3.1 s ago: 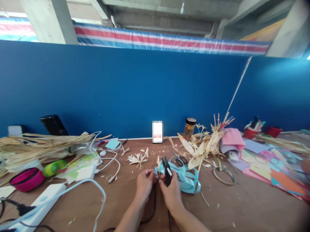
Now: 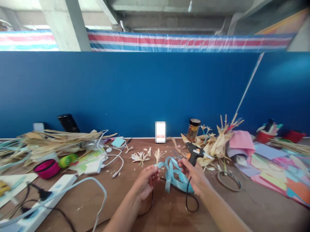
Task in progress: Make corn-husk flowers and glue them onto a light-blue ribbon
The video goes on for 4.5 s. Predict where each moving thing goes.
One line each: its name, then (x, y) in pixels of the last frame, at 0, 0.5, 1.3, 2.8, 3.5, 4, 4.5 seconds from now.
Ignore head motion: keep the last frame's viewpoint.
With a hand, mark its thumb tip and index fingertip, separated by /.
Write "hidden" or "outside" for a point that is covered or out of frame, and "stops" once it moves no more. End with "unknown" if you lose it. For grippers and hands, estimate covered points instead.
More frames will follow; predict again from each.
black hot glue gun: (194, 153) (178, 155) (180, 156) (173, 168) stops
light-blue ribbon: (177, 175) (188, 176) (190, 176) (186, 173) stops
small corn-husk flower: (157, 156) (162, 156) (166, 157) (159, 155) stops
left hand: (158, 168)/(156, 168) (164, 168)/(163, 167) (165, 167)/(162, 166) (159, 165)/(157, 163) stops
right hand: (182, 159)/(182, 159) (168, 163)/(169, 164) (169, 164)/(171, 163) (179, 172)/(174, 191) (176, 173)/(172, 187) (176, 174)/(173, 188) (177, 173)/(171, 183)

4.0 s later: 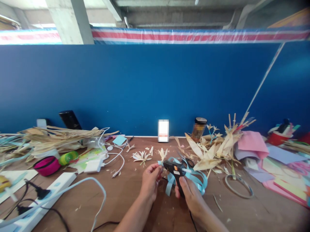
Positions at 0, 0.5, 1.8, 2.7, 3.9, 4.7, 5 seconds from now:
black hot glue gun: (175, 170) (177, 171) (178, 169) (177, 170) (184, 165) (177, 166) (176, 166)
light-blue ribbon: (190, 176) (190, 176) (189, 176) (189, 175) (174, 177) (186, 176) (188, 173)
right hand: (180, 177)/(176, 192) (182, 176)/(175, 186) (183, 176)/(178, 190) (182, 176)/(179, 194) (188, 169)/(180, 172) (183, 167)/(174, 174) (183, 167)/(175, 178)

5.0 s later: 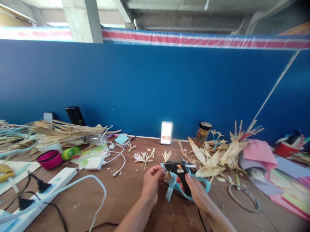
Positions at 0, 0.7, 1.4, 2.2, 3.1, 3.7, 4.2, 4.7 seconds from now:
light-blue ribbon: (191, 179) (191, 179) (191, 178) (192, 178) (177, 182) stops

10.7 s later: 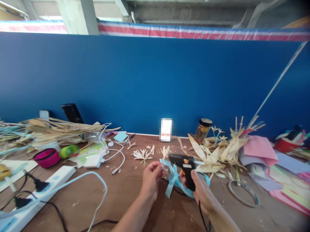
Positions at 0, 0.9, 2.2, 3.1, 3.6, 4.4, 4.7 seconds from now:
black hot glue gun: (186, 164) (178, 168) (184, 165) (180, 166) stops
right hand: (191, 169)/(183, 176) (184, 172)/(180, 180) (190, 168)/(183, 178) (187, 169)/(182, 179) stops

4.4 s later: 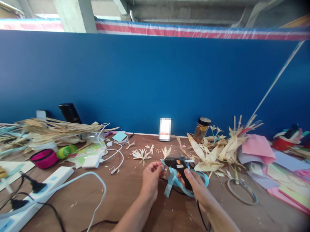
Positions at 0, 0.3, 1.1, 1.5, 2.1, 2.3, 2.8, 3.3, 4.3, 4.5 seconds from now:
black hot glue gun: (179, 165) (179, 165) (186, 162) (234, 185) (242, 195) stops
light-blue ribbon: (176, 177) (176, 177) (181, 177) (187, 179) (188, 178) stops
right hand: (184, 169)/(179, 178) (185, 168)/(180, 179) (193, 167)/(186, 171) (234, 191)/(237, 189) (180, 189)/(175, 189) (162, 179)/(159, 181) (164, 179)/(163, 185) (163, 180)/(163, 185) (163, 183)/(163, 188) (164, 183)/(164, 188)

